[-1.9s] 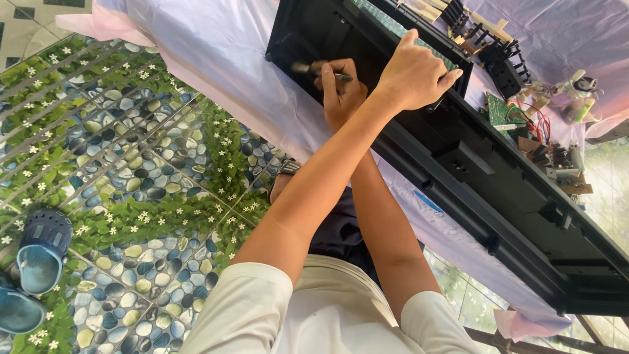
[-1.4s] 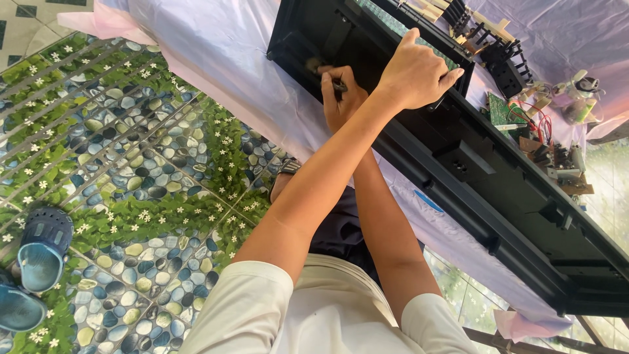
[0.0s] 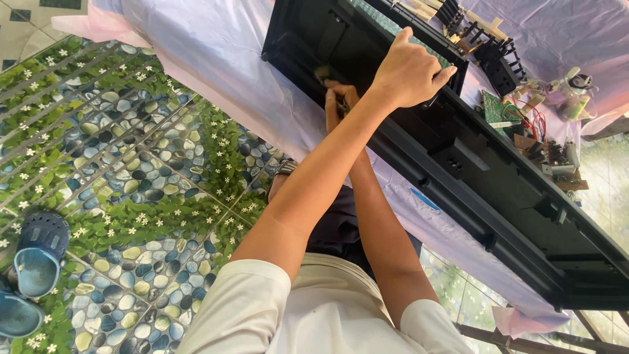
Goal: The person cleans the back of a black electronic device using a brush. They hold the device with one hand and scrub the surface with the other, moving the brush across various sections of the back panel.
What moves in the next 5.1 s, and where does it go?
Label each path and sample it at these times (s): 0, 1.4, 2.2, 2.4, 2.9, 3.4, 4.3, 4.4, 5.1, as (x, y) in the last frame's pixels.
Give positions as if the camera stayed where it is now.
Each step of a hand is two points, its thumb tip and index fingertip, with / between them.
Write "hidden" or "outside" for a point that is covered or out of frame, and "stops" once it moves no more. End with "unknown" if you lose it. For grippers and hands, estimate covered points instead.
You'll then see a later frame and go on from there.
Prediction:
small paintbrush: (334, 90) (349, 92) (358, 91) (341, 110) (355, 95) (369, 108) (367, 117) (370, 125) (379, 128)
right hand: (332, 92)/(332, 91) (345, 116)/(345, 114) (353, 116)/(354, 110) (352, 122)/(354, 116) (361, 120)/(366, 105) (367, 118)/(369, 109) (367, 119)/(373, 134) (368, 119)/(368, 130) (372, 121)/(366, 131)

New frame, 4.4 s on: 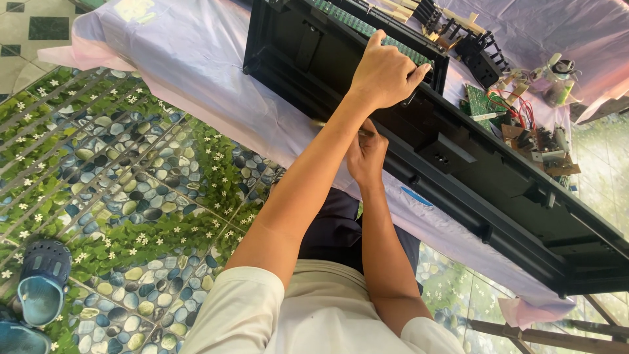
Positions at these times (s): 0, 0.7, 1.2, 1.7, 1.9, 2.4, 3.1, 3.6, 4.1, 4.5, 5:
small paintbrush: (354, 131) (362, 132) (366, 132) (371, 134) (371, 136) (381, 133) (382, 139) (387, 129) (383, 131) (389, 131) (379, 141)
right hand: (351, 125)/(352, 135) (355, 126)/(351, 136) (362, 125)/(356, 129) (365, 125)/(361, 128) (367, 128)/(362, 131) (381, 130)/(375, 134) (386, 136)/(381, 142) (388, 127)/(380, 130) (387, 121)/(380, 126) (390, 125)/(384, 132) (384, 137)/(377, 143)

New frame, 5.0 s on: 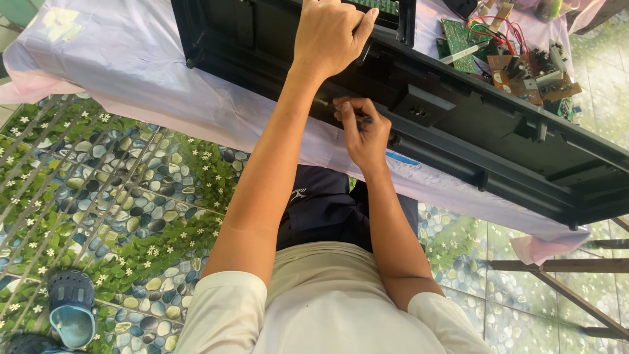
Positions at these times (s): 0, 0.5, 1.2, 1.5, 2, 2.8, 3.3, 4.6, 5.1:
left hand: (375, 10)/(347, 43) (375, 9)/(347, 44) (376, 9)/(348, 42) (375, 9)/(351, 35) (375, 9)/(358, 28) (372, 10)/(351, 33) stops

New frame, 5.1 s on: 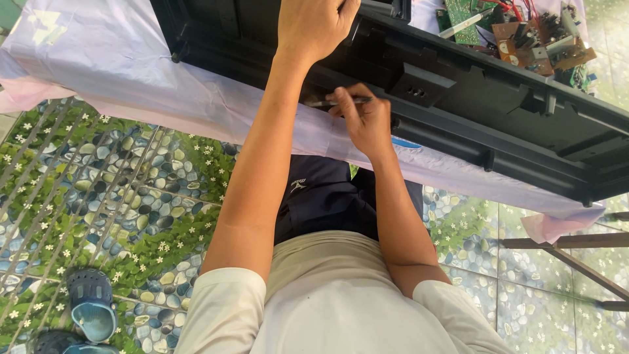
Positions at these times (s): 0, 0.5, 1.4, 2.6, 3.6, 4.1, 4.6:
small paintbrush: (335, 101) (342, 101) (346, 106) (355, 96) (365, 101) (377, 96) (374, 101)
long black plastic keyboard casing: (400, 89) (399, 88) (403, 86) (396, 82) (393, 82) stops
right hand: (341, 90)/(332, 103) (344, 91)/(339, 100) (353, 91)/(345, 103) (356, 89)/(350, 103) (371, 88)/(362, 104) (382, 89)/(370, 99) (381, 93)/(368, 102)

